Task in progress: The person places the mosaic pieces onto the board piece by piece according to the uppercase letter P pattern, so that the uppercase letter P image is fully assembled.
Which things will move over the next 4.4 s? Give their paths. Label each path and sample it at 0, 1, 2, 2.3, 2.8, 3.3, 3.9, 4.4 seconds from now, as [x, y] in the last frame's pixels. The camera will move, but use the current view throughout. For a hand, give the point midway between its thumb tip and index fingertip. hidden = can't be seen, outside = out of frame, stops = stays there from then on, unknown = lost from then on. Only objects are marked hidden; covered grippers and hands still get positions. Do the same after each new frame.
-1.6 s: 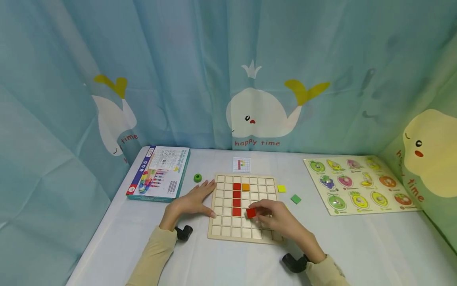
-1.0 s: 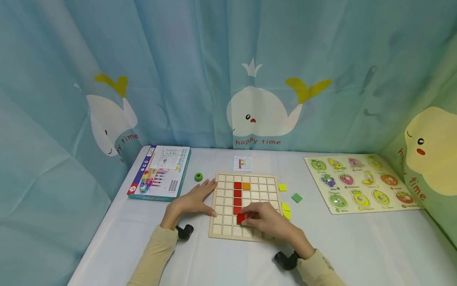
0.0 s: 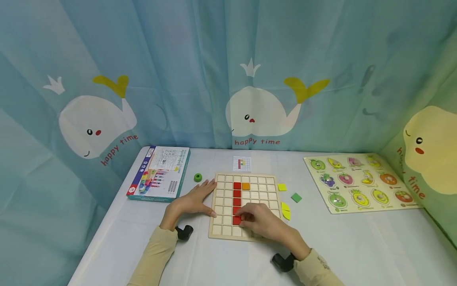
green square tile: [296, 198] [296, 198] [297, 197] [297, 196] [296, 197] [289, 193] [274, 191] [260, 194]
right hand: [246, 221] [274, 210] [302, 195] [304, 195] [303, 198] [297, 193] [283, 192] [270, 194]

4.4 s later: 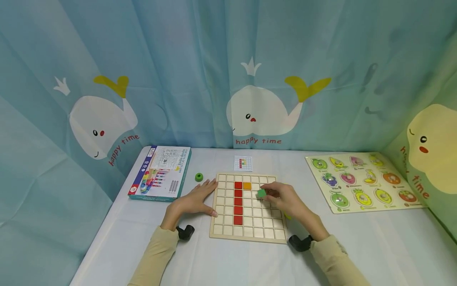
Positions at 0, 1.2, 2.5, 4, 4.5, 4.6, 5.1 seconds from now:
green square tile: [261, 194] [247, 202] stops
yellow quarter-circle tile: [287, 206] [287, 206] [287, 206] [286, 201] [277, 196] [273, 196] [265, 197]
right hand: [271, 194] [256, 203] [288, 194] [293, 200] [285, 196] [283, 196] [274, 196]

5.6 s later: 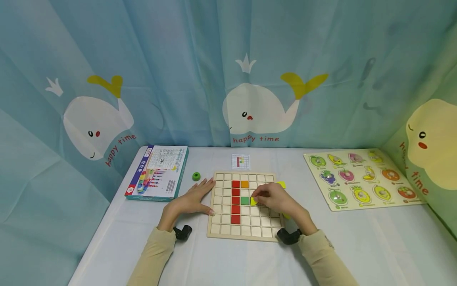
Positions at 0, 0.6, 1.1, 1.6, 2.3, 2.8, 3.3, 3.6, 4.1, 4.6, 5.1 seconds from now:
yellow square tile: [282, 184] [282, 184] [282, 184] [282, 184] [282, 184] [282, 184] [281, 185] [282, 185] [279, 184] [268, 184] [260, 184]
right hand: [263, 199] [262, 197] [270, 198] [288, 206] [293, 203] [294, 186] [292, 184] [292, 186] [290, 181] [279, 182] [270, 183]

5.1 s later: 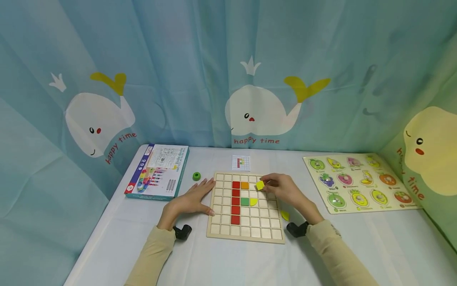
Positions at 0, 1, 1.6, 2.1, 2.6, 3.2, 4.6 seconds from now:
yellow square tile: [260, 185] [254, 193] stops
right hand: [270, 184] [263, 194] [276, 200] [289, 211] [293, 218] [290, 211] unknown

